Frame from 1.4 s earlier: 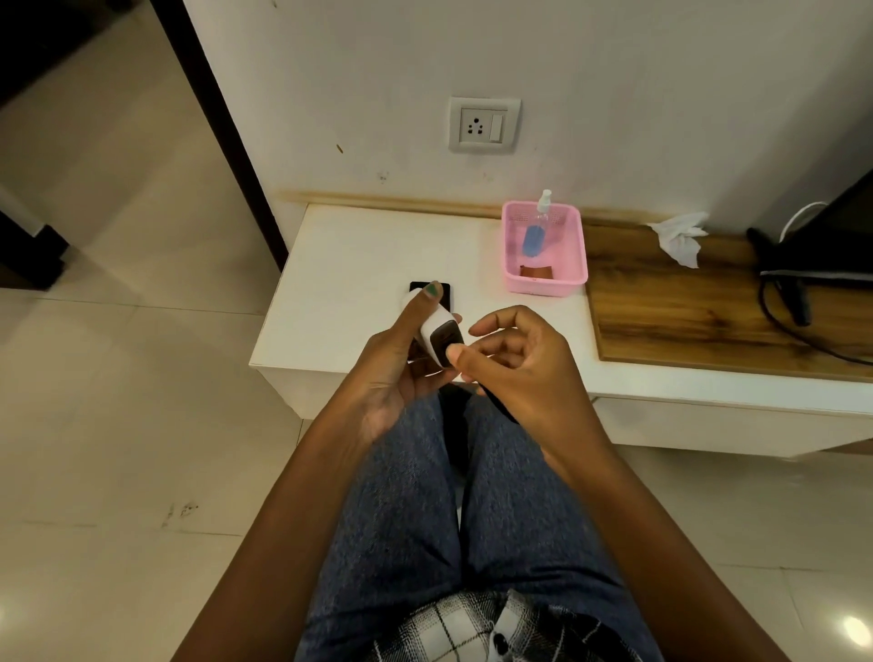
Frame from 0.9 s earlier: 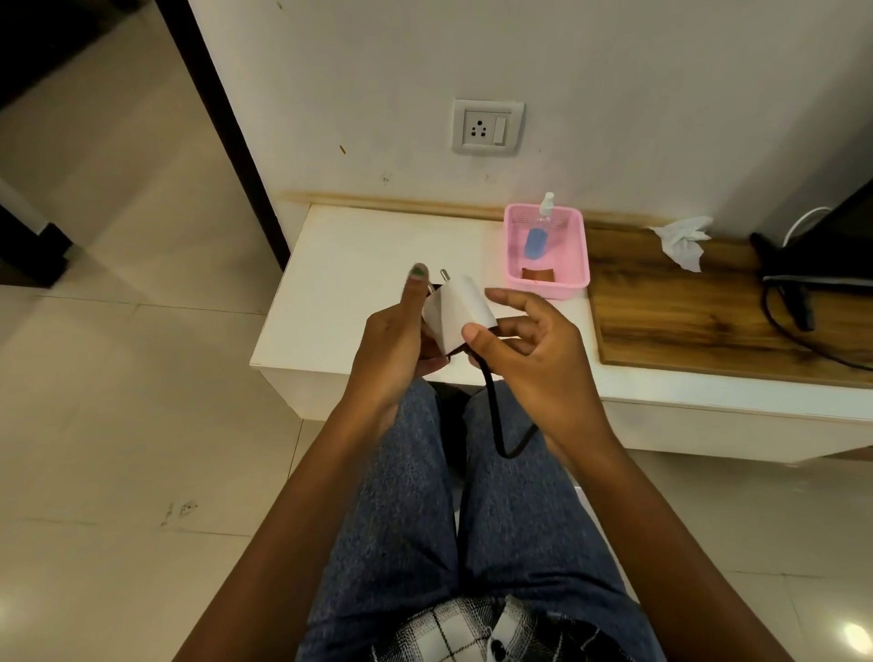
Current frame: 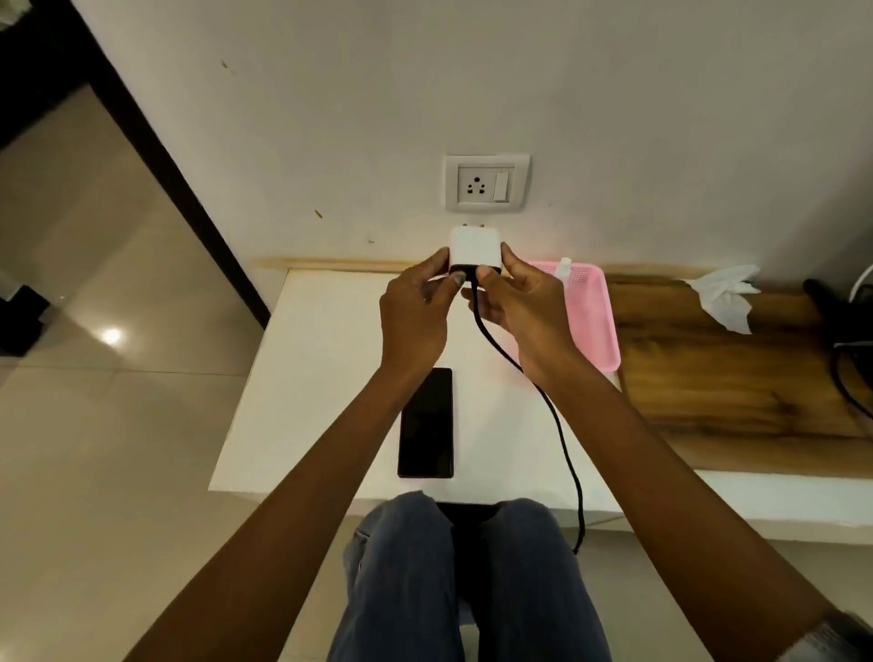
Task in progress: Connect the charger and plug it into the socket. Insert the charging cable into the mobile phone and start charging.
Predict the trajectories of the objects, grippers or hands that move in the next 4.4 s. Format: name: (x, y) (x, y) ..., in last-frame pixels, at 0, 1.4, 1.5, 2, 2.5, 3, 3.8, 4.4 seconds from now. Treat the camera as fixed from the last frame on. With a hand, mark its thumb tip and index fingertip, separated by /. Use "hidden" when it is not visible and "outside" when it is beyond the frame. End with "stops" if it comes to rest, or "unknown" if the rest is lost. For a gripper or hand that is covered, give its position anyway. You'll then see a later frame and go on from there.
white charger adapter: (475, 250) (476, 200) stops
black charging cable: (552, 410) (513, 345) (498, 346) (483, 349) (486, 342) stops
black smartphone: (427, 423) (427, 423) (427, 423) (427, 423) (427, 423) (431, 422) (431, 421) (400, 443)
left hand: (455, 274)/(444, 246) (461, 212)/(464, 207) (461, 212)/(464, 205) (468, 217)/(457, 205) (401, 401)/(394, 399) (401, 431)/(411, 439) (382, 417)/(449, 430) (351, 436)/(436, 426)
right hand: (483, 267)/(492, 241) (482, 209)/(492, 196) (482, 209)/(494, 195) (485, 216)/(496, 215) (473, 422)/(469, 411) (463, 459)/(447, 450) (478, 461)/(464, 448) (542, 463)/(535, 457)

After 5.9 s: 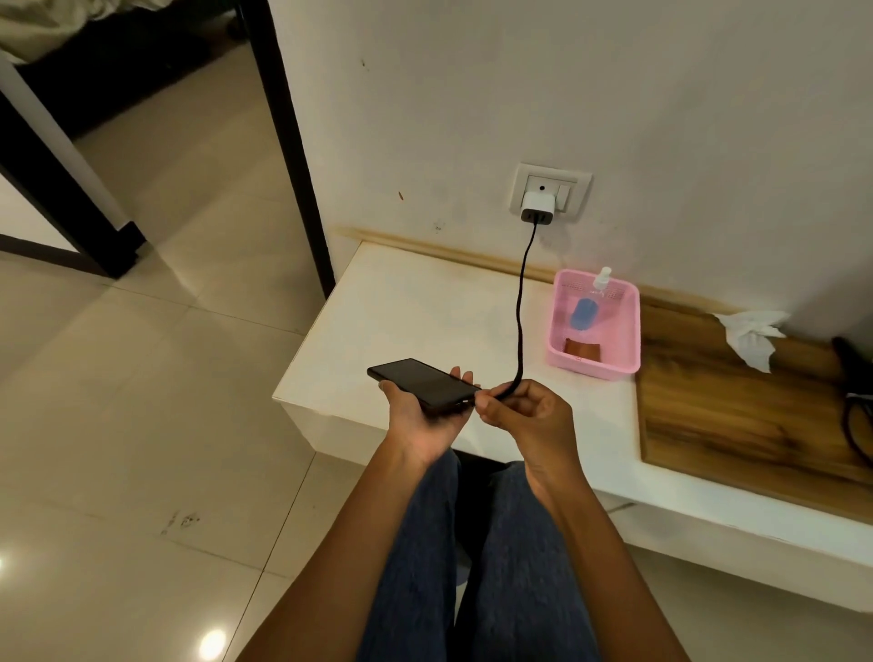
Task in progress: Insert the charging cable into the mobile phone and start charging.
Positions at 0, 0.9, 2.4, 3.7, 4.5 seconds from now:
black charging cable: (520, 317) (517, 312) (464, 292) (485, 306) (502, 313)
black smartphone: (424, 384) (441, 382) (434, 328) (428, 322) (434, 320)
left hand: (390, 367)/(445, 360) (416, 364)/(473, 369) (418, 315)/(456, 312) (410, 312)/(450, 310) (413, 310)/(452, 307)
right hand: (479, 401)/(489, 395) (486, 399)/(494, 394) (485, 358)/(480, 376) (448, 362)/(449, 374) (534, 215)/(538, 235)

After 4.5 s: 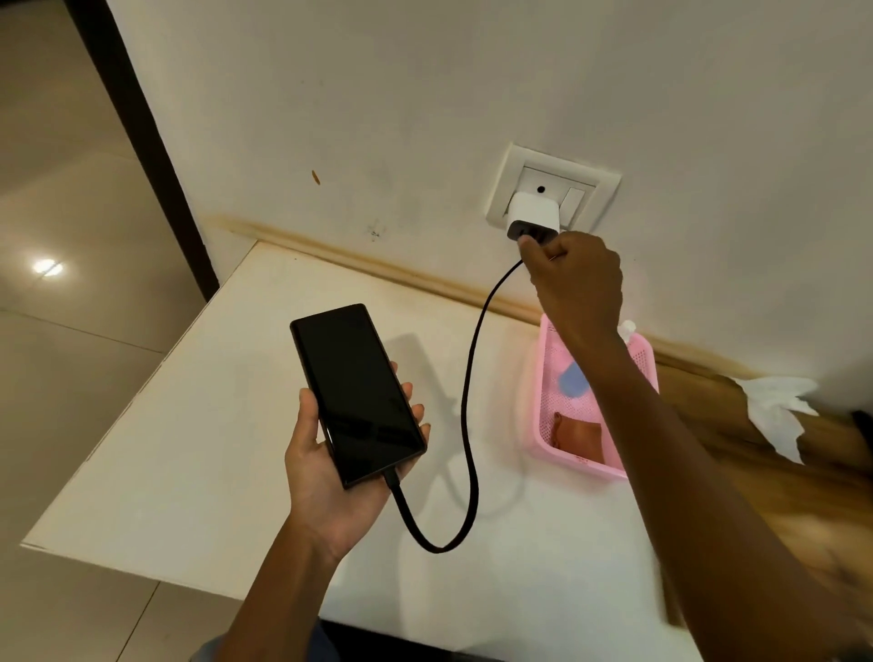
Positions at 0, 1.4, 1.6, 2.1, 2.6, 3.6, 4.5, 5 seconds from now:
black smartphone: (357, 393) (387, 398) (390, 400) (386, 397) (392, 398) (391, 396) (400, 398) (385, 394)
left hand: (318, 383)/(389, 373) (350, 386)/(420, 381) (353, 387)/(421, 382) (348, 385)/(420, 382) (355, 385)/(426, 384) (353, 384)/(423, 385) (360, 394)/(414, 383) (349, 390)/(403, 377)
right hand: (534, 233)/(535, 264) (573, 258)/(566, 259) (563, 288)/(573, 238) (548, 298)/(559, 234) (531, 299)/(549, 269) (448, 389)/(430, 384) (460, 442)/(440, 441) (449, 453)/(427, 435)

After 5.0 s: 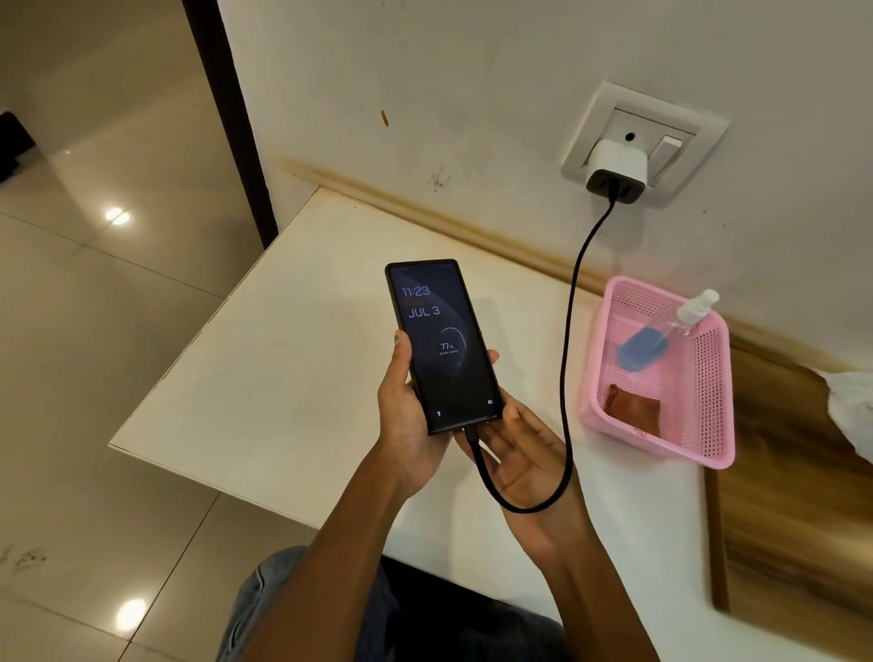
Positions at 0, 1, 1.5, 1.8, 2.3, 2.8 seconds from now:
black charging cable: (563, 375) (542, 348) (545, 325) (582, 325) (557, 316) (576, 322)
black smartphone: (443, 344) (427, 380) (417, 375) stops
left hand: (409, 335)/(461, 329) (354, 352)/(410, 348) (349, 349)/(397, 349) (358, 348)/(380, 360) (378, 366)/(367, 385) (379, 377)/(345, 385)
right hand: (504, 407)/(482, 389) (506, 398)/(490, 387) (566, 400)/(511, 392) (579, 405)/(520, 385) (586, 393)/(537, 391) (563, 410)/(546, 409)

